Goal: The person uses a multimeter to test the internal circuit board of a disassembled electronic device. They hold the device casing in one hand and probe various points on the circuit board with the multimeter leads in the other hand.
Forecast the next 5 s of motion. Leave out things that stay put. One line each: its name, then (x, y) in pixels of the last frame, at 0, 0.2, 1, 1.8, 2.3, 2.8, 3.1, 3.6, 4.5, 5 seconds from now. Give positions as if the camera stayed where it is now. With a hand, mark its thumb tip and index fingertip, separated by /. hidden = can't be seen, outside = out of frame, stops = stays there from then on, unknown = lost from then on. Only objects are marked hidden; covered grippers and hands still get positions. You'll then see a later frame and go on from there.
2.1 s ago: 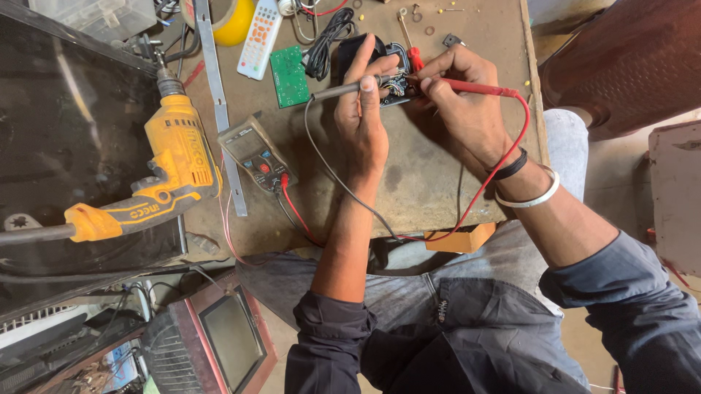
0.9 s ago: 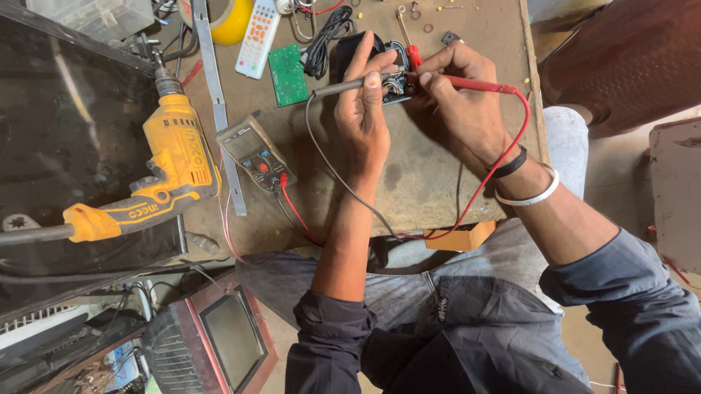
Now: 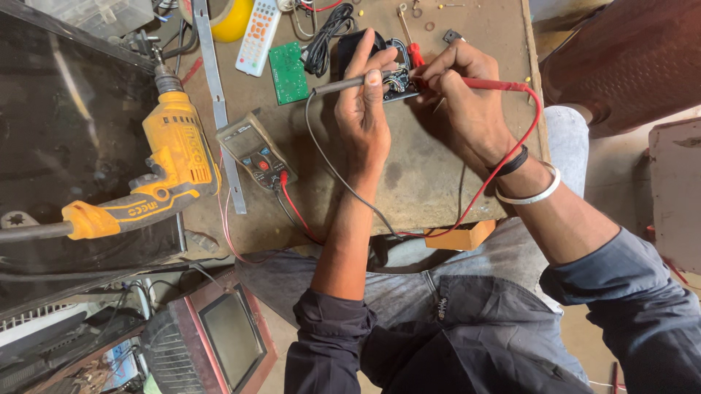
grey multimeter probe: (352, 83) (351, 82) (351, 83) (351, 83) (350, 82) (337, 84) stops
red multimeter probe: (482, 84) (479, 84) (471, 83) (470, 82) (462, 86) (465, 86) stops
left hand: (373, 73)/(369, 36) (373, 73)/(369, 36) (372, 73)/(367, 38) (371, 75)/(366, 38) (369, 73)/(364, 37) (351, 72)/(353, 35) (349, 72)/(350, 36) (357, 71)/(355, 36) stops
right hand: (445, 78)/(430, 76) (441, 78)/(428, 79) (431, 80)/(422, 82) (428, 74)/(423, 75) (420, 79)/(417, 76) (423, 78)/(419, 74) (423, 76)/(420, 72) stops

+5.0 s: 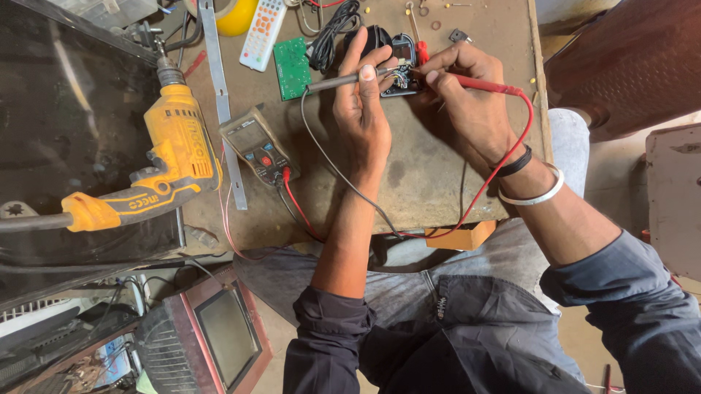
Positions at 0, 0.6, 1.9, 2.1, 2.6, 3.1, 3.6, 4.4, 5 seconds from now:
grey multimeter probe: (345, 80) (345, 81) (346, 80) (347, 79) (346, 79) (338, 82) (343, 86) (314, 92) (317, 90)
red multimeter probe: (476, 84) (478, 84) (474, 83) (474, 83) (475, 82) (480, 71) (447, 94) (434, 113) (431, 123)
silver casing with circuit board: (403, 69) (403, 70) (402, 69) (403, 69) (402, 68) (401, 74) (400, 80) (386, 111) (389, 115)
left hand: (365, 68)/(362, 34) (366, 68)/(363, 35) (368, 68)/(365, 36) (367, 68)/(364, 36) (368, 68)/(365, 35) (355, 73)/(356, 39) (355, 75)/(355, 39) (328, 80)/(345, 55) (330, 81)/(348, 57)
right hand: (435, 73)/(428, 73) (436, 72)/(429, 73) (430, 71)/(427, 70) (430, 70)/(427, 67) (432, 70)/(427, 67) (445, 49)/(439, 34) (414, 97)/(416, 63) (391, 126)/(415, 81) (398, 129)/(409, 95)

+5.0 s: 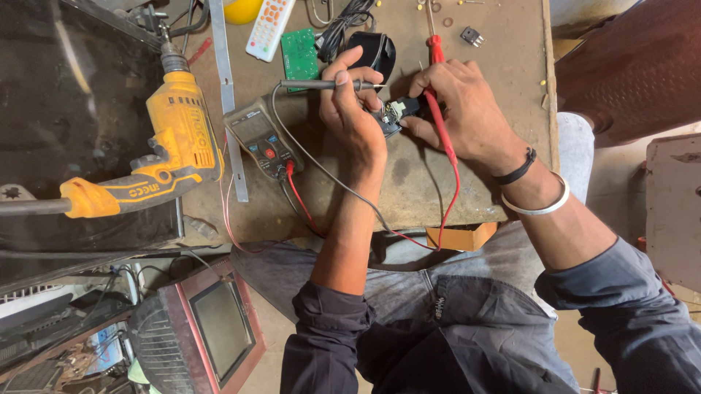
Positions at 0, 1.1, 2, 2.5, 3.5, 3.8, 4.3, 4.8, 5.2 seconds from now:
red multimeter probe: (440, 123) (451, 123) (452, 112) (455, 113) (454, 122) (454, 127) (454, 133) (453, 136) (479, 123)
left hand: (339, 75)/(357, 51) (352, 71)/(374, 55) (341, 74)/(358, 52) (340, 73)/(357, 54) (334, 74)/(352, 58) (332, 73)/(350, 56) (332, 73)/(350, 56) (329, 72)/(349, 55) (321, 71)/(345, 53)
right hand: (406, 126)/(419, 93) (412, 104)/(425, 89) (400, 112)/(421, 84) (406, 121)/(416, 96) (406, 126)/(414, 110) (405, 127)/(418, 117) (407, 126)/(417, 118) (400, 120)/(423, 114) (425, 91)/(416, 113)

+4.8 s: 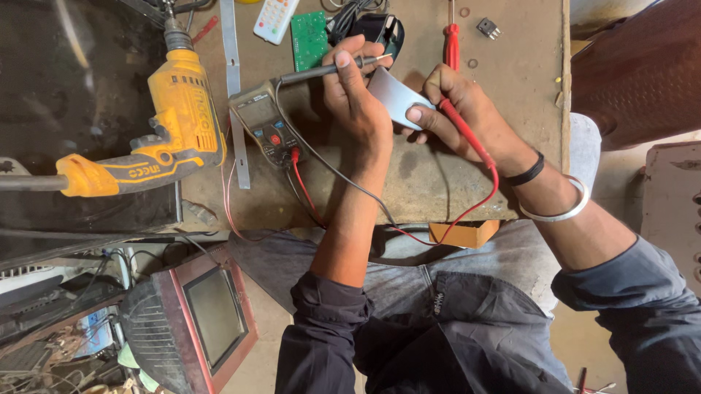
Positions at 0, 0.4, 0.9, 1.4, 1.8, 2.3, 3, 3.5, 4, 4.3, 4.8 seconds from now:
red multimeter probe: (464, 129) (493, 117) (463, 130) (458, 129) (458, 130) (471, 122) (468, 124) (469, 129) (487, 119) (463, 131) (440, 143)
left hand: (339, 58)/(360, 40) (331, 57)/(355, 39) (326, 58)/(351, 41) (323, 61)/(348, 42) (324, 60)/(350, 42) (321, 61)/(345, 41) (326, 62)/(351, 43) (329, 61)/(337, 30) (325, 60)/(343, 33) (326, 61)/(345, 32) (343, 59)/(363, 29)
right hand: (411, 111)/(434, 105) (440, 81)/(427, 104) (405, 117)/(432, 111) (403, 121)/(430, 112) (403, 121)/(430, 113) (412, 115)/(428, 102) (408, 113)/(433, 104) (416, 117)/(426, 98) (435, 80)/(412, 63) (419, 88)/(415, 63) (398, 129)/(409, 85)

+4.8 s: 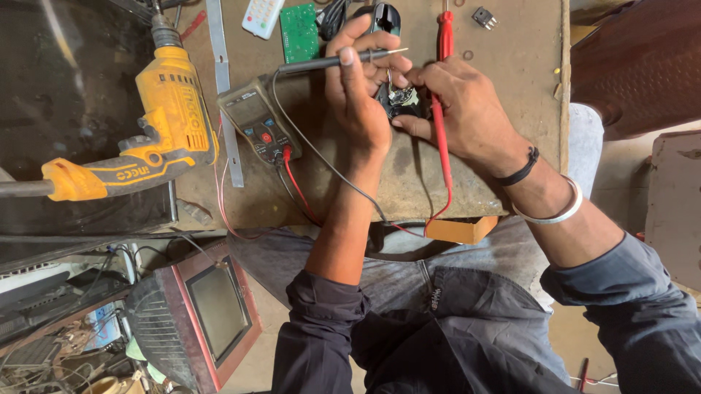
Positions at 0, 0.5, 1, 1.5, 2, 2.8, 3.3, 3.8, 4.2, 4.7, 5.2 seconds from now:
grey multimeter probe: (331, 61) (341, 64) (374, 85) (380, 92) (368, 98) (372, 80) (369, 85) (366, 73) (383, 71) (359, 61) (352, 65)
red multimeter probe: (441, 140) (449, 131) (445, 137) (451, 136) (445, 133) (464, 131) (451, 139) (458, 127) (461, 124) (462, 121) (454, 126)
silver casing with circuit board: (403, 100) (409, 94) (417, 95) (420, 94) (416, 81) (423, 105) (419, 93) (425, 71) (425, 73) (413, 80) (417, 85)
glossy black casing half: (379, 21) (379, 21) (368, 37) (368, 45) (362, 46) (375, 35) (376, 31) (384, 23) (392, 14) (393, 20) (393, 20)
left hand: (342, 54)/(362, 21) (362, 56)/(374, 27) (399, 70)/(402, 44) (403, 74)/(402, 49) (394, 76)/(397, 49) (394, 62)/(400, 43) (389, 60)/(395, 38) (383, 60)/(402, 35) (405, 58)/(422, 36) (375, 51)/(402, 42) (387, 51)/(388, 42)
right hand: (398, 126)/(409, 80) (406, 111)/(417, 78) (409, 110)/(425, 82) (413, 105)/(423, 78) (410, 95)/(421, 60) (412, 109)/(417, 87) (410, 107)/(420, 77) (421, 82)/(442, 57) (418, 85)/(434, 60) (417, 94)/(433, 69) (415, 96)/(439, 80)

